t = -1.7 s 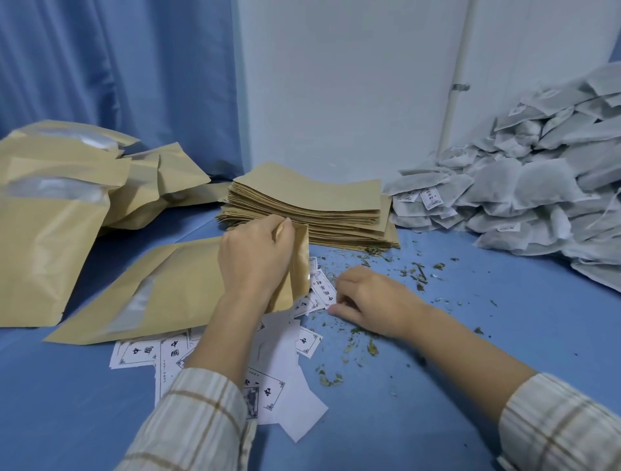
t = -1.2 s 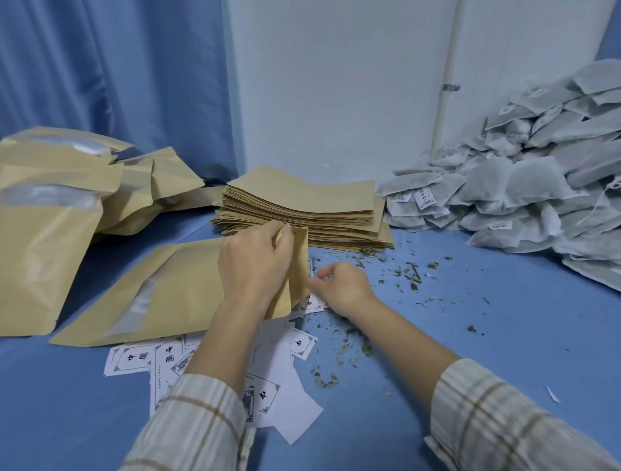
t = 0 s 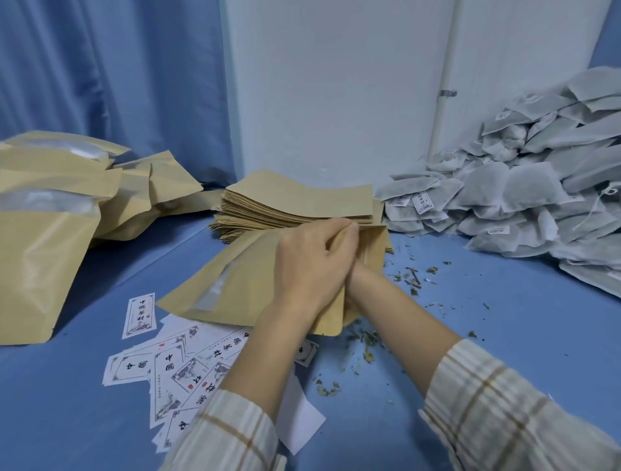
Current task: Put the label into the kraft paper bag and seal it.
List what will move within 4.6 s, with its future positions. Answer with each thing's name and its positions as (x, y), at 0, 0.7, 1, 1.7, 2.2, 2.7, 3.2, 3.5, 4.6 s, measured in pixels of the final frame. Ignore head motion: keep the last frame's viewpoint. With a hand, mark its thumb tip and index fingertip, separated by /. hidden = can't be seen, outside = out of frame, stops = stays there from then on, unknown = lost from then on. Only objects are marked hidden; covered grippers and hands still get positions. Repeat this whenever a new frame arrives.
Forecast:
kraft paper bag with window: (260, 280) (274, 285) (294, 286) (377, 207) (469, 251) (491, 287) (536, 277) (526, 282) (452, 189)
left hand: (351, 225)/(358, 226) (373, 236)/(382, 242) (443, 306)/(411, 228) (362, 73)/(363, 90) (415, 51)/(410, 75) (438, 85)/(431, 99) (526, 60)/(525, 80) (507, 70)/(505, 105) outside/(415, 29)
right hand: (340, 199)/(317, 212) (393, 249)/(396, 230) (432, 254)/(414, 249) (512, 138)/(505, 108) outside outside outside/(525, 32) (480, 25)/(502, 75) outside

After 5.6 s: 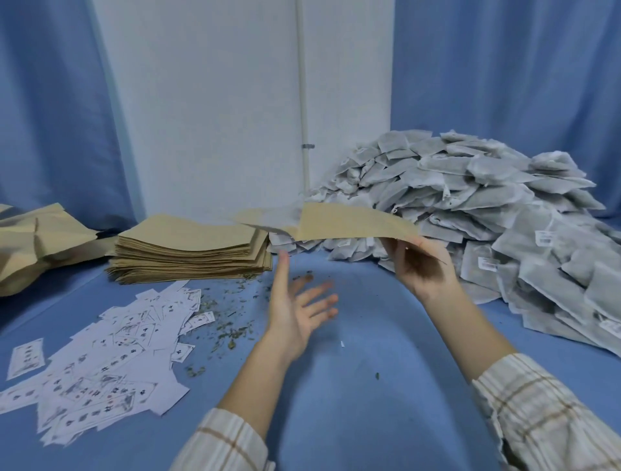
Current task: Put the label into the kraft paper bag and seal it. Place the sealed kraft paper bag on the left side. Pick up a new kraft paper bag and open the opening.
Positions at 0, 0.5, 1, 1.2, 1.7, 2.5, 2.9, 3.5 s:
kraft paper bag with window: (344, 223) (239, 242) outside (27, 217) stops
kraft paper bag with window: (189, 233) (189, 233) (189, 233) (189, 233) (189, 234) (197, 188) (225, 270) (246, 293)
left hand: (291, 249)/(318, 274) (163, 240)/(220, 228) outside/(7, 239) (60, 253)/(94, 262) (139, 258)/(152, 271) (175, 239)/(184, 185) (301, 304)/(278, 251) (317, 288)/(317, 291)
right hand: (399, 239)/(389, 222) (303, 262)/(298, 244) (11, 176)/(32, 208) (71, 244)/(79, 248) (195, 262)/(202, 248) (239, 164)/(217, 186) (284, 265)/(289, 275) (306, 283)/(305, 286)

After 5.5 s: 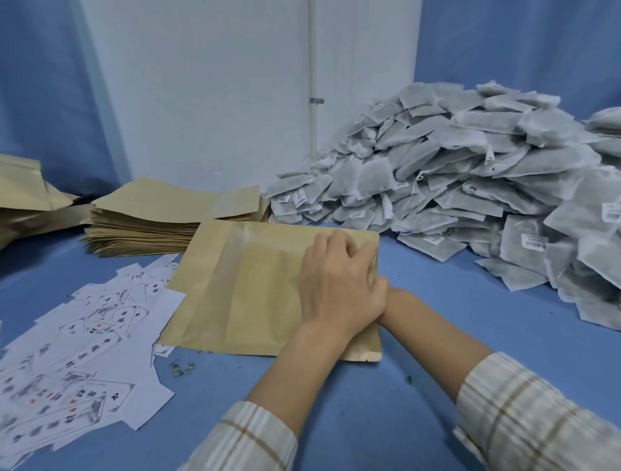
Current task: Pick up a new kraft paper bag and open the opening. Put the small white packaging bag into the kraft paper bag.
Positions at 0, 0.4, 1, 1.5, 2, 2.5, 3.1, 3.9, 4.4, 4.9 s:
kraft paper bag with window: (272, 289) (263, 292) (278, 281) (288, 275) (296, 273) (328, 266) (317, 270) (328, 274) stops
small white sachet: hidden hidden hidden hidden hidden (446, 225) (425, 234) hidden hidden hidden
left hand: (370, 273)/(366, 267) (359, 256)/(363, 260) (373, 224)/(371, 229) (368, 220)/(367, 236) (373, 222)/(373, 240) (412, 219)/(410, 224) (397, 222)/(398, 232) (419, 230)/(418, 240) stops

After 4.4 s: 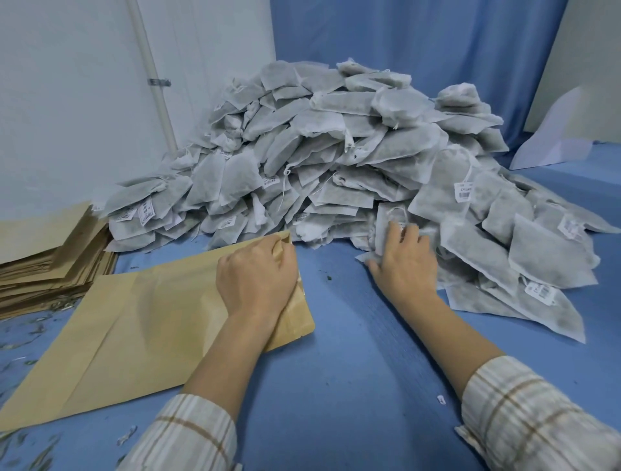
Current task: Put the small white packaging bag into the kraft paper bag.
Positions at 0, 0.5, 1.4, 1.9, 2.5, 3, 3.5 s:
kraft paper bag with window: (155, 325) (153, 329) (185, 319) (181, 321) (168, 323) stops
small white sachet: (369, 259) (369, 259) (369, 259) (369, 259) (369, 259) (354, 237) hidden
left hand: (274, 241)/(280, 254) (273, 243)/(279, 260) (306, 238)/(311, 243) (300, 238)/(305, 244) (288, 245)/(288, 262) (284, 244)/(285, 263) (289, 240)/(293, 259)
right hand: (367, 253)/(396, 227) (396, 229)/(398, 232) (298, 255)/(293, 259) (289, 277)/(285, 281) (306, 286)/(302, 279) (360, 233)/(361, 246) (287, 267)/(282, 277)

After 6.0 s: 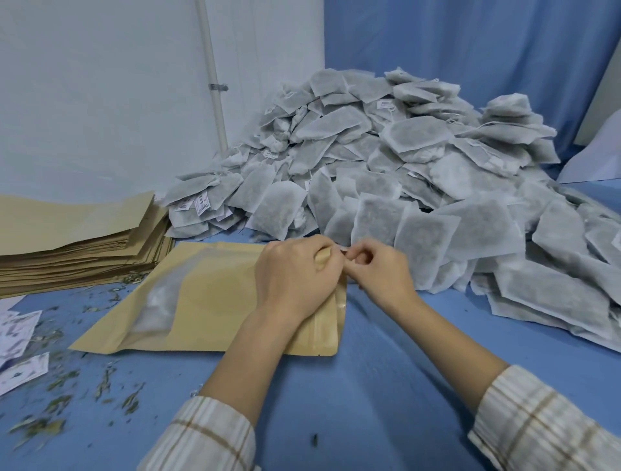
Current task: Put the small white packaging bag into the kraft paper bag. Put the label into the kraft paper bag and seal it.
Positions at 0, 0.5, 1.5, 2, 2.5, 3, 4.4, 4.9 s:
kraft paper bag with window: (213, 299) (223, 276) outside outside outside outside outside outside
left hand: (333, 241)/(335, 248) (344, 343)/(319, 224) outside outside outside outside outside outside
right hand: (332, 258)/(343, 258) (336, 263)/(321, 261) (85, 231)/(70, 217) (25, 349)/(32, 340) (2, 354)/(29, 344) outside outside (28, 2)/(56, 20)

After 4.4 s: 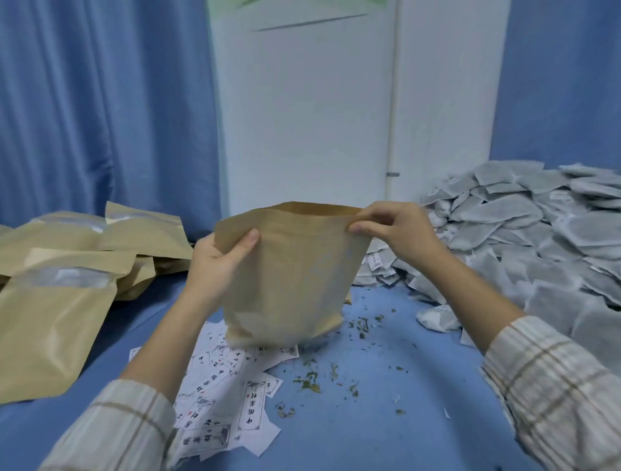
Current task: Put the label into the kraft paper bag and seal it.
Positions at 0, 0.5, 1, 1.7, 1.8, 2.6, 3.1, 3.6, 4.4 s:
kraft paper bag with window: (289, 274) (351, 295) (376, 301) (414, 292) (420, 297) (406, 284) (404, 286) (398, 282) (389, 276)
left hand: (254, 229)/(256, 226) (291, 196)/(301, 204) (330, 203)/(331, 204) (388, 186)/(386, 207) (388, 184)/(382, 212) (375, 184)/(378, 191) (367, 191)/(369, 194) (358, 188)/(360, 194) (375, 173)/(360, 206)
right hand: (346, 227)/(350, 223) (397, 189)/(399, 191) (429, 198)/(436, 205) (394, 175)/(414, 198) (390, 169)/(413, 196) (403, 153)/(417, 184) (435, 184)/(454, 206) (459, 155)/(477, 198) (409, 153)/(416, 191)

